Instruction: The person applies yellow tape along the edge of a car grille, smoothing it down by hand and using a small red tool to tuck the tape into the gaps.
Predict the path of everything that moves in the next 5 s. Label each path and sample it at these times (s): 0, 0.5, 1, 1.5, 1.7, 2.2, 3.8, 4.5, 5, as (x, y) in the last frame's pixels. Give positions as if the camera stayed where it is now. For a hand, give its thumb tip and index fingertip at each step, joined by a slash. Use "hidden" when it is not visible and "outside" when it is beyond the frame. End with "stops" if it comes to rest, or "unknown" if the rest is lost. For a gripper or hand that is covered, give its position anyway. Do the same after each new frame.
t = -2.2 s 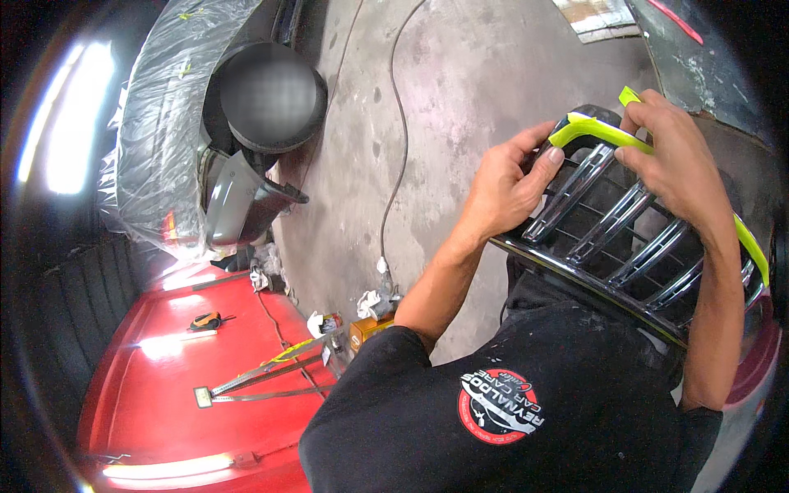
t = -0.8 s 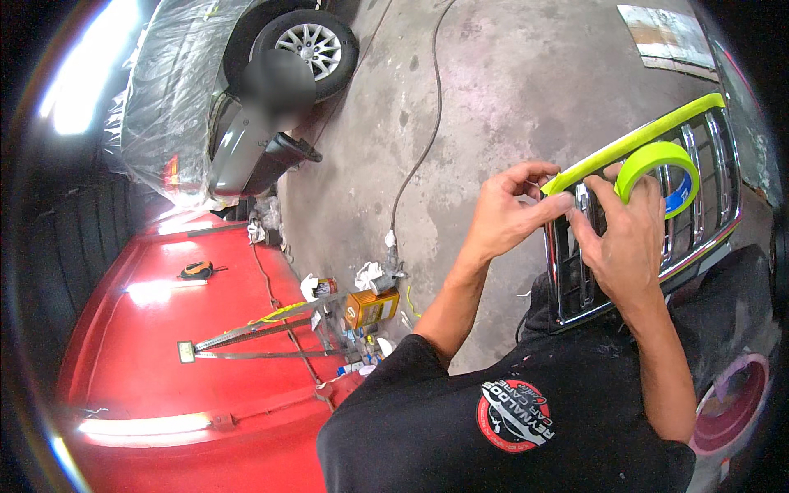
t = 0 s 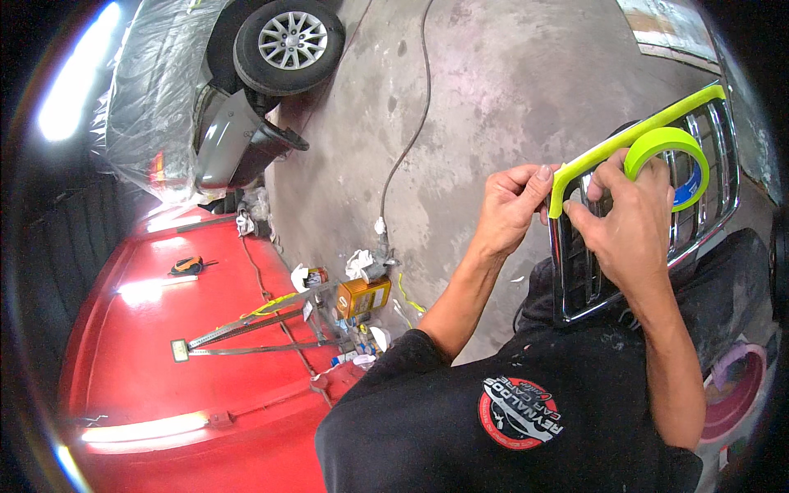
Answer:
chrome car grille with taped edges: (646, 210) (645, 213) (645, 212) (641, 213) (642, 210) (645, 204) (621, 206) (629, 192) (628, 192)
roll of yellow masking tape: (667, 169) (666, 165) (672, 169) (671, 176) (688, 176) hidden hidden hidden hidden
left hand: (545, 166)/(563, 172) (550, 172)/(565, 174) (554, 173)/(570, 177) (550, 172)/(567, 174) (548, 166)/(564, 169) (558, 195)/(555, 164) (521, 187)/(534, 186) (531, 178)/(540, 179) unknown
right hand: (583, 208)/(604, 199) (583, 209)/(607, 200) (583, 198)/(611, 198) (588, 187)/(605, 181) (642, 178)/(637, 152) unknown

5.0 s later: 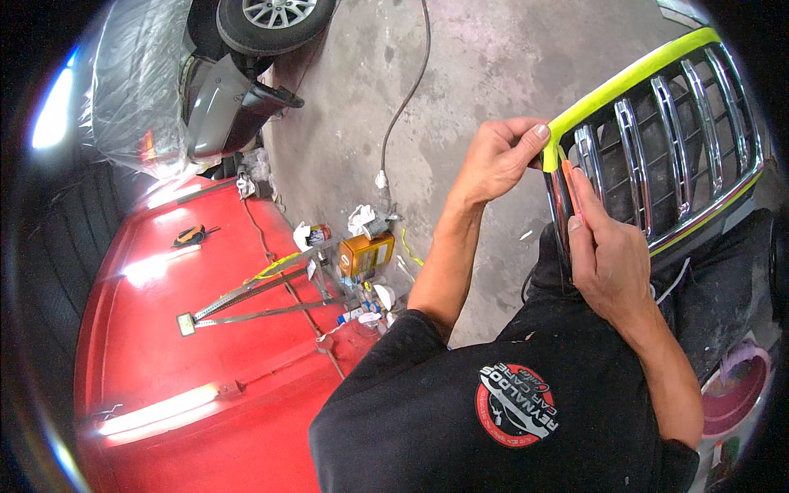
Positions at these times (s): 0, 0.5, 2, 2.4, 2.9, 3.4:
red utility knife: (572, 189) (570, 190) (571, 197) (571, 200) (572, 207) (572, 209)
right hand: (579, 221)/(578, 170) (574, 222)/(573, 172) (577, 230)/(576, 182) (577, 234)/(576, 184) (580, 239)/(575, 185) (580, 242)/(578, 192)

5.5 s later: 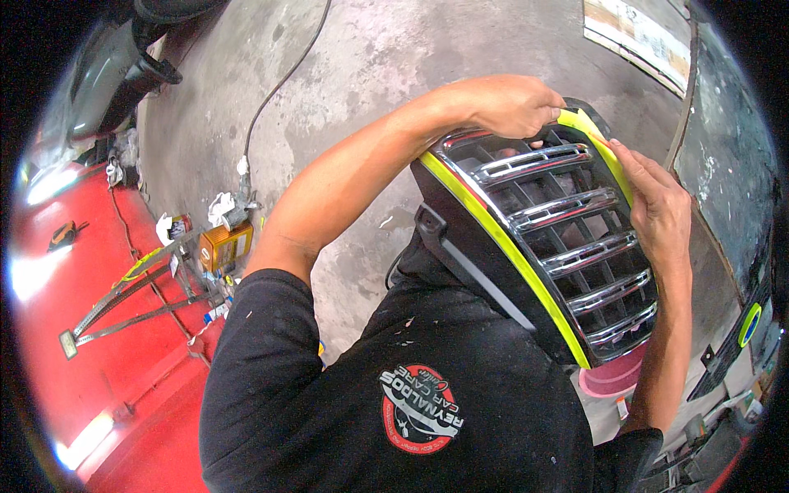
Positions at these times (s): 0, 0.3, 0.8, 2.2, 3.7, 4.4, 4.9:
red utility knife: (616, 150) (614, 149) (613, 148) (615, 161) (605, 155) (600, 149) (600, 150)
left hand: (557, 118)/(560, 121) (559, 119)/(563, 120) (559, 121)/(560, 123) (557, 118)/(559, 120) (556, 116)/(564, 101) stops
right hand: (635, 179)/(616, 142) (637, 182)/(615, 140) (643, 188)/(616, 138) (634, 204)/(617, 156) (634, 197)/(616, 155) stops

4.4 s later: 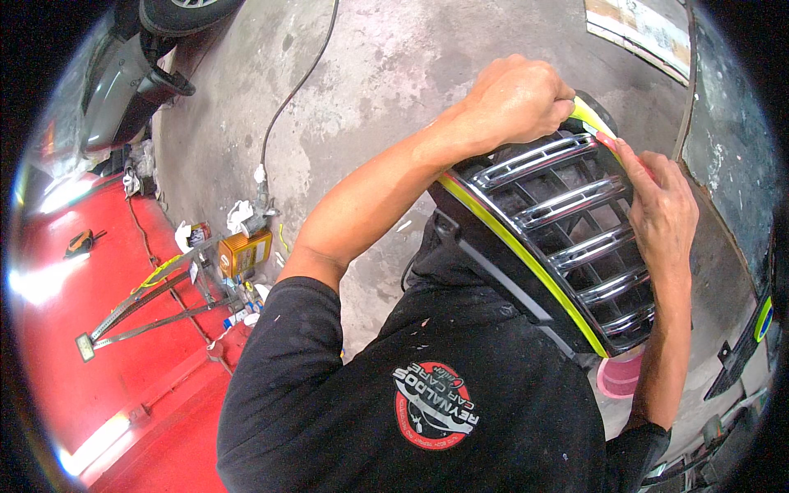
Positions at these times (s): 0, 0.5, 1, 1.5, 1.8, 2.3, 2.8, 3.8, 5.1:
chrome car grille with taped edges: (561, 228) (561, 228) (566, 227) (568, 227) (568, 229) (566, 227) (567, 223) (575, 229) (575, 218)
red utility knife: (608, 143) (607, 144) (638, 140) (646, 142) (646, 142) (646, 140) (643, 137) (638, 138) (719, 209)
left hand: (569, 111)/(566, 95) (573, 112)/(567, 94) (564, 122)/(585, 115) (560, 124)/(569, 113) (561, 125)/(565, 119) (561, 115)/(560, 103) (519, 120)/(520, 95) (521, 122)/(525, 115) (432, 202)/(438, 207)
right hand: (645, 186)/(619, 142) (641, 188)/(618, 143) (647, 170)/(648, 146) (652, 168)/(657, 145) (652, 168)/(658, 146) (653, 167)/(657, 148) (651, 163)/(655, 143) (647, 161)/(650, 143) (715, 218)/(697, 224)

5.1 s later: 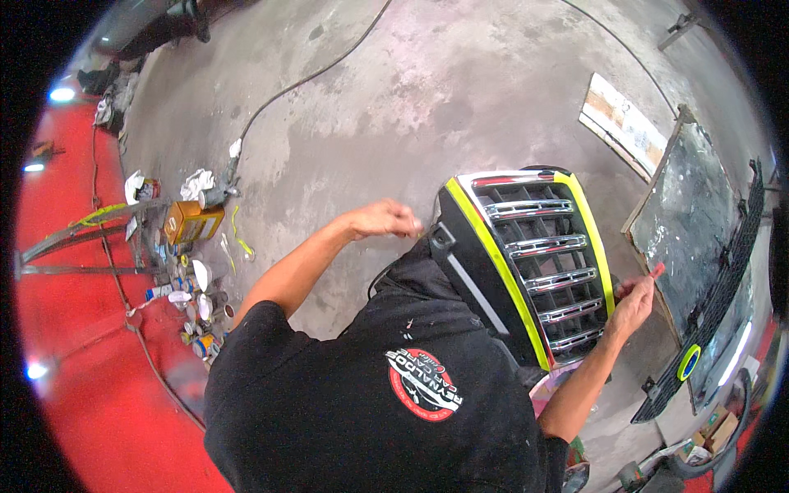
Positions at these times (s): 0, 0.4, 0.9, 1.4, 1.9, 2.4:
chrome car grille with taped edges: (533, 265) (528, 260) (531, 263) (595, 286) (666, 221) (676, 203)
red utility knife: (655, 274) (620, 359) (589, 367) (653, 370) (695, 332) (664, 322)
left hand: (418, 223)/(417, 229) (412, 185)/(429, 164) (477, 129)/(481, 158) (543, 187)/(548, 194) (609, 166)/(617, 179) (641, 167)/(644, 178)
right hand: (650, 279)/(633, 283) (615, 349)/(607, 348) (570, 352)/(588, 355) (642, 351)/(641, 356) (687, 318)/(683, 321) (662, 317)/(650, 322)

